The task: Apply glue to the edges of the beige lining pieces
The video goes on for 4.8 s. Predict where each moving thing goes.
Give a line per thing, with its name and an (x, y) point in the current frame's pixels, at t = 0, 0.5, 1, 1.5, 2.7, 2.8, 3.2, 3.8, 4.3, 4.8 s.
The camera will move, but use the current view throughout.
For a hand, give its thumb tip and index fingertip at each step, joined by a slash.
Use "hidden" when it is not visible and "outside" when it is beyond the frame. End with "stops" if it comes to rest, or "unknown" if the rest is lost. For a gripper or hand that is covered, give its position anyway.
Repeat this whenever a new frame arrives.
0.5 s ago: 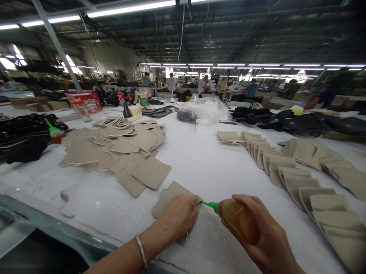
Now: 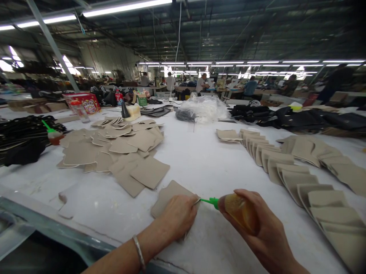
amber glue bottle with green nozzle: (237, 212) (239, 208) (237, 222) (238, 224) (237, 223) (237, 221) (239, 217) (242, 212) (244, 218) (241, 229)
left hand: (192, 207)/(198, 208) (193, 208)/(200, 206) (192, 207)/(200, 200) stops
right hand: (229, 212)/(235, 195) (231, 209)/(239, 193) (230, 220)/(234, 200) (230, 228)/(235, 207) (232, 223)/(237, 204) (231, 220)/(236, 202) (232, 216)/(236, 198) (236, 213)/(244, 197) (236, 216)/(244, 201) (234, 224)/(240, 207)

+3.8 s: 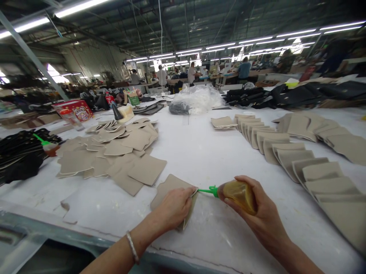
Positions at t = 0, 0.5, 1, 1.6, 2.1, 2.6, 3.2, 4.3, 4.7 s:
amber glue bottle with green nozzle: (236, 196) (237, 201) (236, 211) (235, 210) (238, 217) (237, 212) (237, 211) (232, 224) (235, 197)
right hand: (230, 197)/(237, 181) (230, 200)/(237, 185) (229, 208)/(234, 191) (229, 213)/(233, 196) (232, 215)/(236, 197) (231, 210)/(235, 195) (231, 212)/(237, 195) (226, 221)/(230, 202) (229, 197)/(235, 183)

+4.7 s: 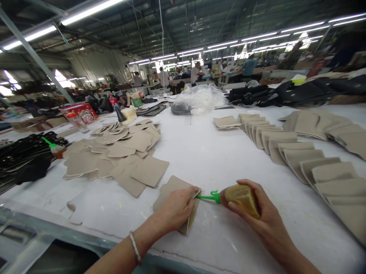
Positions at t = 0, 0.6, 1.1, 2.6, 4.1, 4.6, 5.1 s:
amber glue bottle with green nozzle: (238, 199) (241, 200) (263, 195) hidden hidden (269, 188) (265, 188)
beige lining piece: (177, 202) (177, 202) (179, 203) (231, 121) (227, 122) stops
beige lining piece: (150, 171) (150, 171) (150, 171) hidden (175, 190) stops
left hand: (191, 199)/(199, 191) (192, 198)/(200, 191) (190, 197)/(197, 190) (233, 120)/(233, 123) (189, 208)/(190, 203) (185, 200)/(184, 193) (186, 201)/(185, 191)
right hand: (232, 200)/(238, 185) (234, 200)/(242, 185) (265, 187)/(252, 180) unknown

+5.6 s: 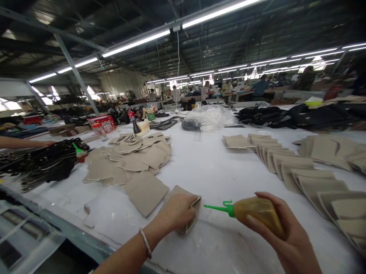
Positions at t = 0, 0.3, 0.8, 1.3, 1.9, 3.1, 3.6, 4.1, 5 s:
amber glue bottle with green nozzle: (248, 211) (231, 209) (230, 208) (233, 210) (237, 210) (235, 225) (234, 233) (237, 219) (236, 231)

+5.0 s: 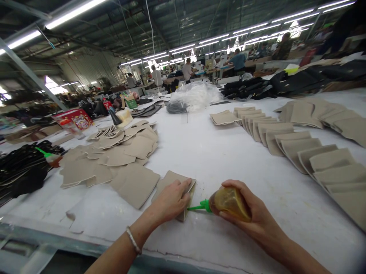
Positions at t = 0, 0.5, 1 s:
right hand: (223, 204)/(225, 185) (221, 204)/(225, 185) (219, 211)/(221, 190)

